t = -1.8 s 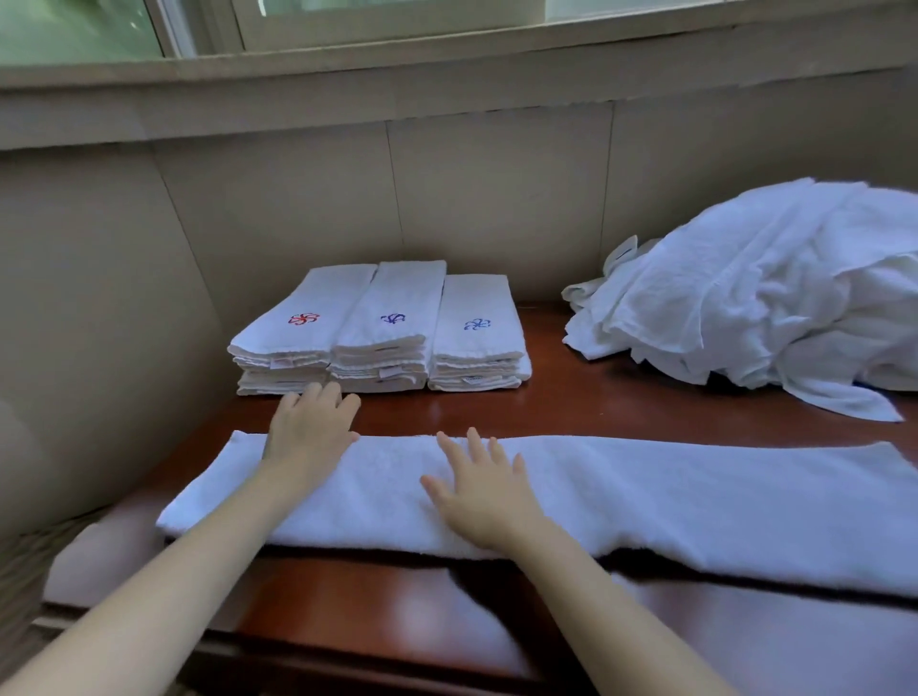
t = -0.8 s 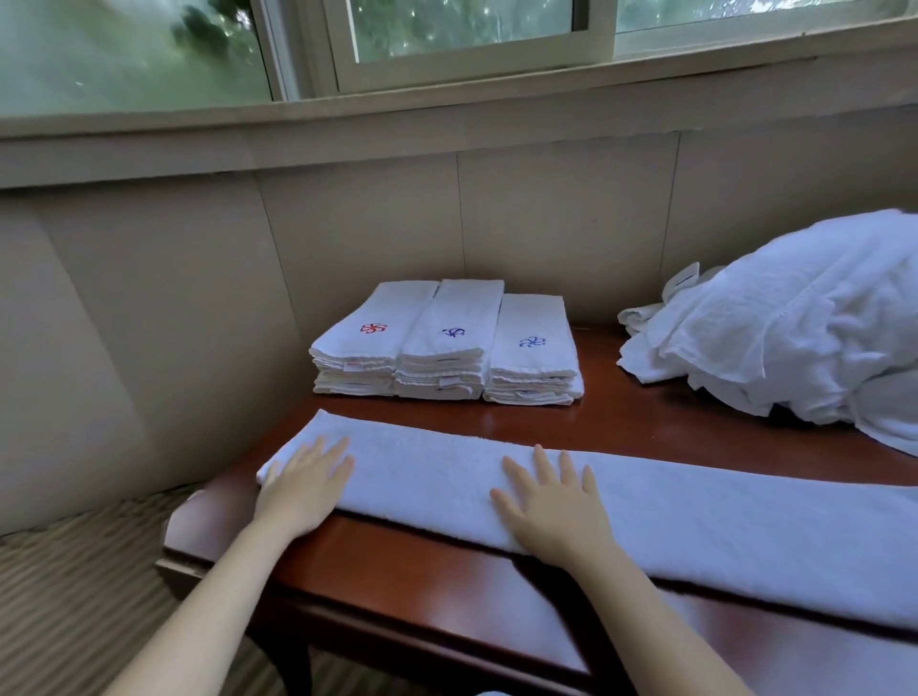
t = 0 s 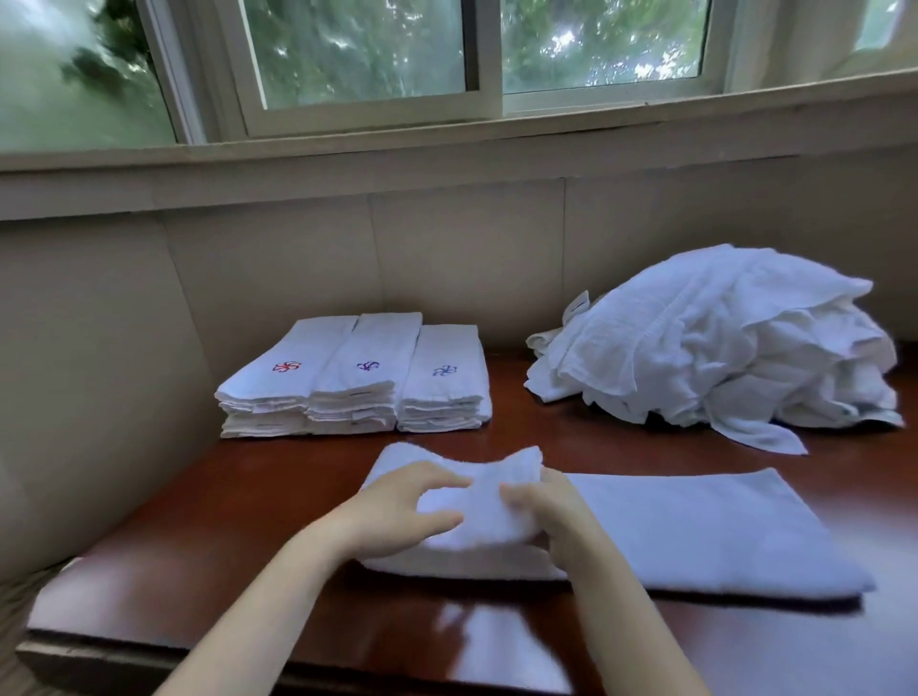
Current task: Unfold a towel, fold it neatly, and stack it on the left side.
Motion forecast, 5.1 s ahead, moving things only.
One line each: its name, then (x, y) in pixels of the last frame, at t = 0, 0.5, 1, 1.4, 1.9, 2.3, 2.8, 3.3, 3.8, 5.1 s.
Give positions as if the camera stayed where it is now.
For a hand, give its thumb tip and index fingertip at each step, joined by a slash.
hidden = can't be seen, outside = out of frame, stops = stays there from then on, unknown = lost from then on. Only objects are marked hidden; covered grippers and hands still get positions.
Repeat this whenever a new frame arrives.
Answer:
white towel with purple flower: (602, 528) (644, 517) (649, 517) (612, 514) (639, 507) (551, 444) (592, 556) (586, 558) (543, 539) (442, 351)
left hand: (460, 513)/(476, 479) (531, 484)/(510, 455) (522, 492)/(479, 480) (485, 484)/(462, 473) (514, 475)/(486, 454) (516, 419)/(504, 392) (484, 482)/(477, 493) (517, 577)/(513, 551) (480, 537)/(513, 496) (421, 371)/(414, 354)
right hand: (495, 482)/(495, 477) (768, 509)/(786, 511) (826, 527)/(821, 519) (728, 500)/(742, 481) (552, 541)/(562, 471) (582, 372)/(563, 369) (733, 486)/(738, 466) (688, 483)/(711, 458) (606, 492)/(607, 441) (441, 359)/(447, 349)

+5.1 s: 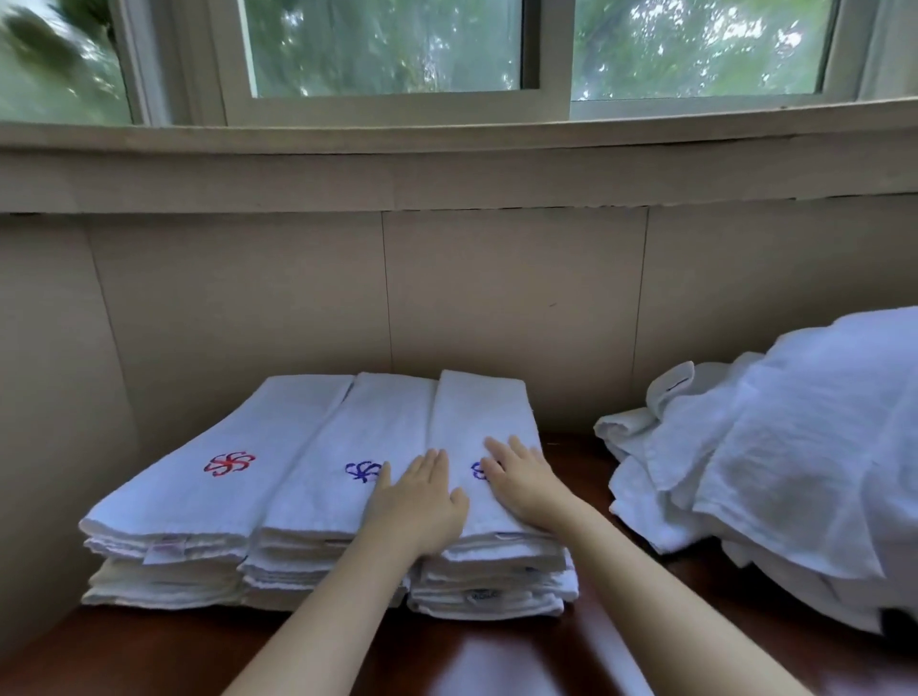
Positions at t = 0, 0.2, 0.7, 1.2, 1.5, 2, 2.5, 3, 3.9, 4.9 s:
white towel with purple flower: (803, 445) (803, 445) (854, 429) outside outside outside outside outside outside outside
left hand: (451, 485)/(438, 449) (440, 495)/(429, 471) (762, 511)/(727, 446) (847, 680)/(869, 629) outside outside outside outside (361, 643)/(240, 623) outside
right hand: (480, 460)/(485, 439) (492, 485)/(496, 459) (837, 478)/(861, 457) outside outside outside outside outside outside/(612, 659) outside

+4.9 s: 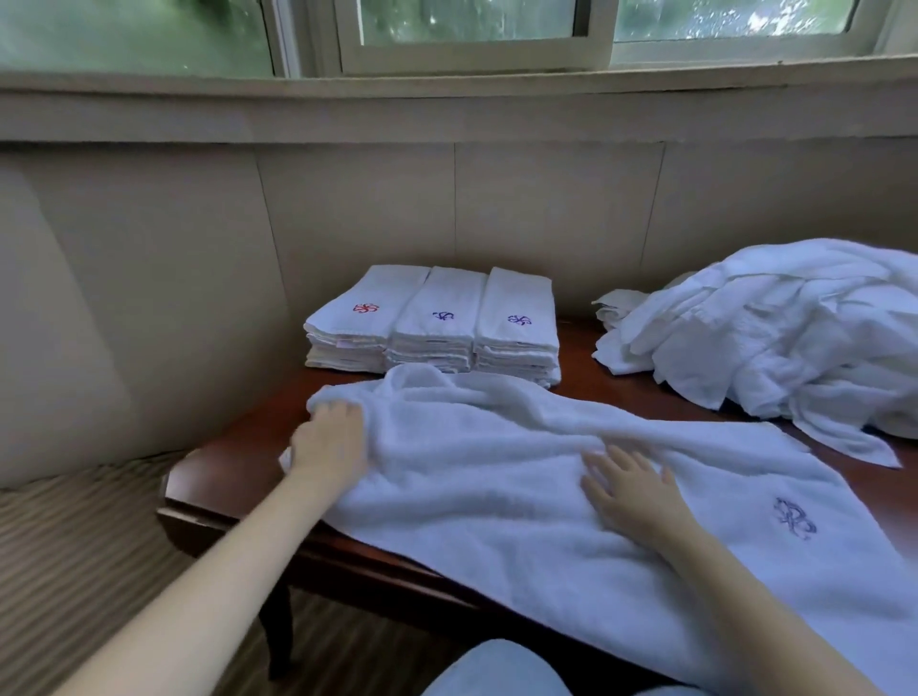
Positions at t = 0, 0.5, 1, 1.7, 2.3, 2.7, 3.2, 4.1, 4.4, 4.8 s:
white towel with purple flower: (574, 509) (579, 503) (531, 518) (523, 510) (515, 465) (511, 513) (514, 513) (581, 515) (533, 512) (532, 517)
left hand: (351, 438)/(349, 410) (366, 456)/(322, 425) (295, 440)/(296, 400) (408, 398)/(417, 352) (354, 348)/(363, 336) (310, 446)/(326, 439) (621, 492)/(614, 472) (720, 531)/(773, 541) (623, 477)/(675, 450) (365, 447)/(393, 423)
right hand: (586, 475)/(583, 451) (632, 470)/(636, 444) (544, 469)/(543, 453) (675, 426)/(662, 398) (704, 371)/(704, 364) (713, 513)/(703, 491) (798, 532)/(781, 503) (851, 472)/(853, 474) (733, 462)/(747, 439) (651, 520)/(651, 506)

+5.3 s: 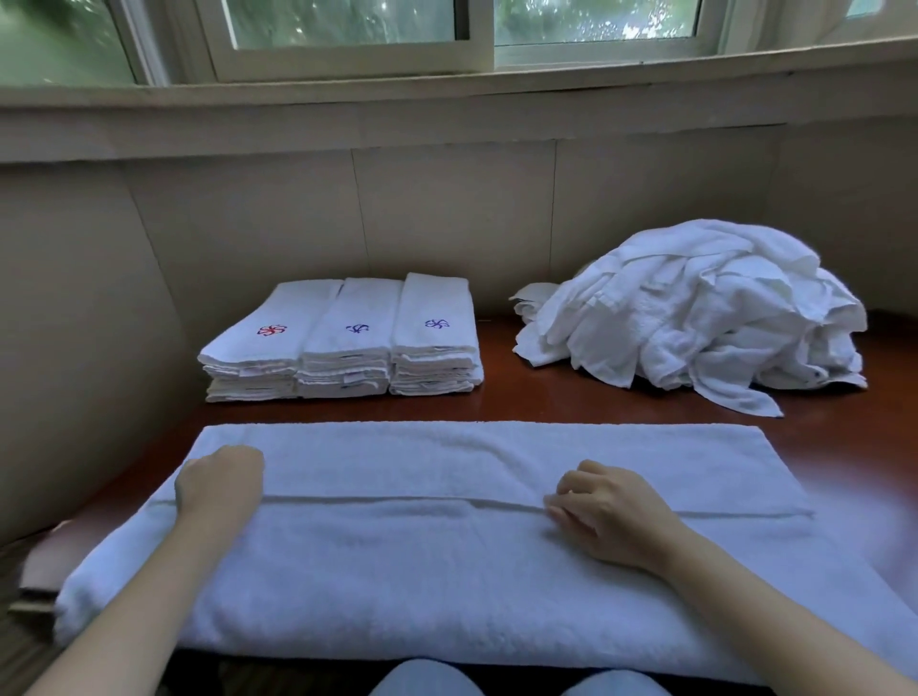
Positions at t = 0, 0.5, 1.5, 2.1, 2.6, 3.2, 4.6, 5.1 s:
white towel with purple flower: (459, 531) (443, 522) (447, 501) (471, 497) (436, 441) (466, 446) (503, 478) (498, 476)
left hand: (237, 471)/(261, 470) (313, 455)/(289, 434) (219, 455)/(218, 434) (152, 533)/(204, 512) (181, 410)/(180, 435) (416, 415)/(414, 411) (431, 429)/(413, 409) (295, 411)/(271, 404)
right hand: (549, 497)/(567, 519) (517, 457)/(523, 428) (478, 435)/(478, 427) (455, 529)/(442, 517) (464, 387)/(473, 387) (563, 418)/(563, 411) (491, 446)/(524, 431) (491, 417)/(486, 412)

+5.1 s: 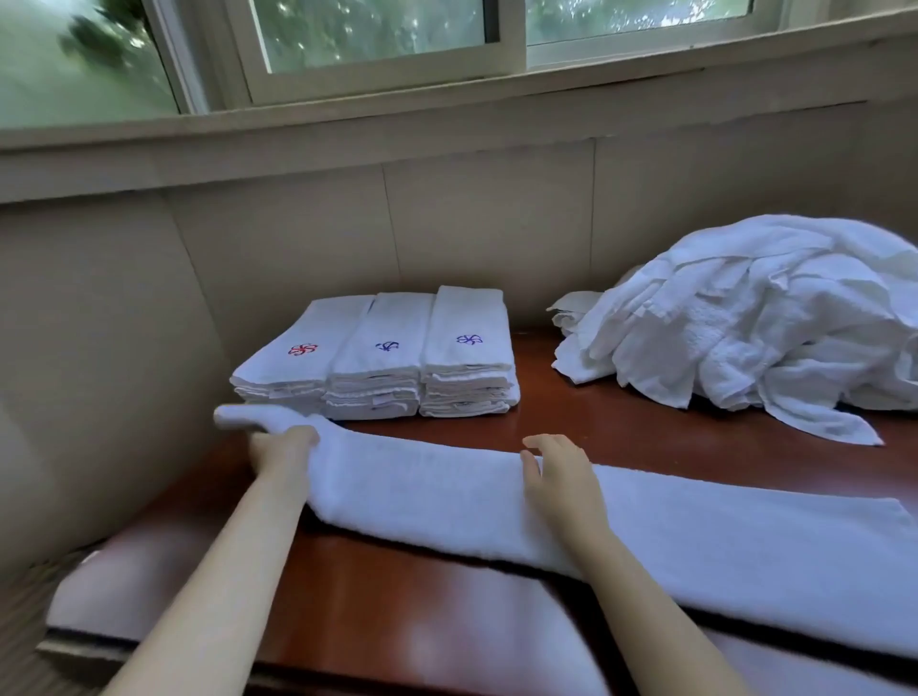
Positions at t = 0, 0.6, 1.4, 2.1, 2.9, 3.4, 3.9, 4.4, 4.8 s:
white towel with purple flower: (538, 509) (653, 508) (688, 526) (684, 540) (686, 500) (610, 445) (614, 547) (619, 544) (565, 521)
left hand: (320, 437)/(297, 429) (526, 428)/(534, 404) (528, 490)/(531, 431) (587, 471)/(590, 424) (540, 462)/(486, 453) (554, 480)/(583, 463) (565, 542)/(545, 487) (561, 541)/(549, 488) (512, 516)/(517, 458)
right hand: (529, 446)/(523, 439) (744, 448)/(755, 412) (916, 530)/(893, 459) (840, 508)/(841, 451) (549, 556)/(571, 485) (718, 328)/(696, 330) (696, 443)/(708, 422) (719, 472)/(793, 448) (635, 465)/(663, 403)

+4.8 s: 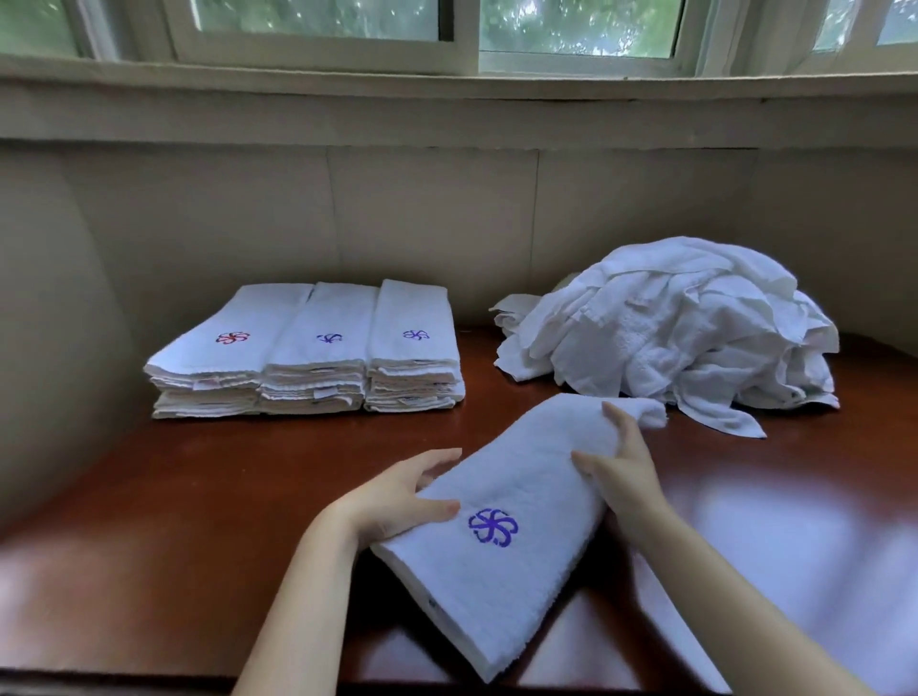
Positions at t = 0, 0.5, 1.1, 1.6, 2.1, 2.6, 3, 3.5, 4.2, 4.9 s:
white towel with purple flower: (509, 509) (258, 294) (247, 319) (245, 321) (224, 311) (253, 309) stops
white towel with red flower: hidden hidden hidden hidden hidden (675, 265) (675, 265) (678, 275) (558, 504) (553, 508)
left hand: (462, 506)/(466, 450) (189, 303)/(187, 279) (197, 337)/(192, 337) (188, 332)/(168, 328) (235, 371)/(256, 343) (489, 380)/(511, 362) (603, 289)/(595, 257) (609, 318)/(616, 322) (294, 554)/(314, 545) (282, 541)/(282, 536)
right hand: (573, 455)/(598, 398) (309, 246)/(315, 194) (297, 302)/(305, 281) (299, 302)/(303, 290) (272, 380)/(263, 363) (630, 361)/(623, 339) (667, 276)/(658, 245) (704, 320)/(699, 318) (545, 583)/(553, 529) (666, 477)/(641, 439)

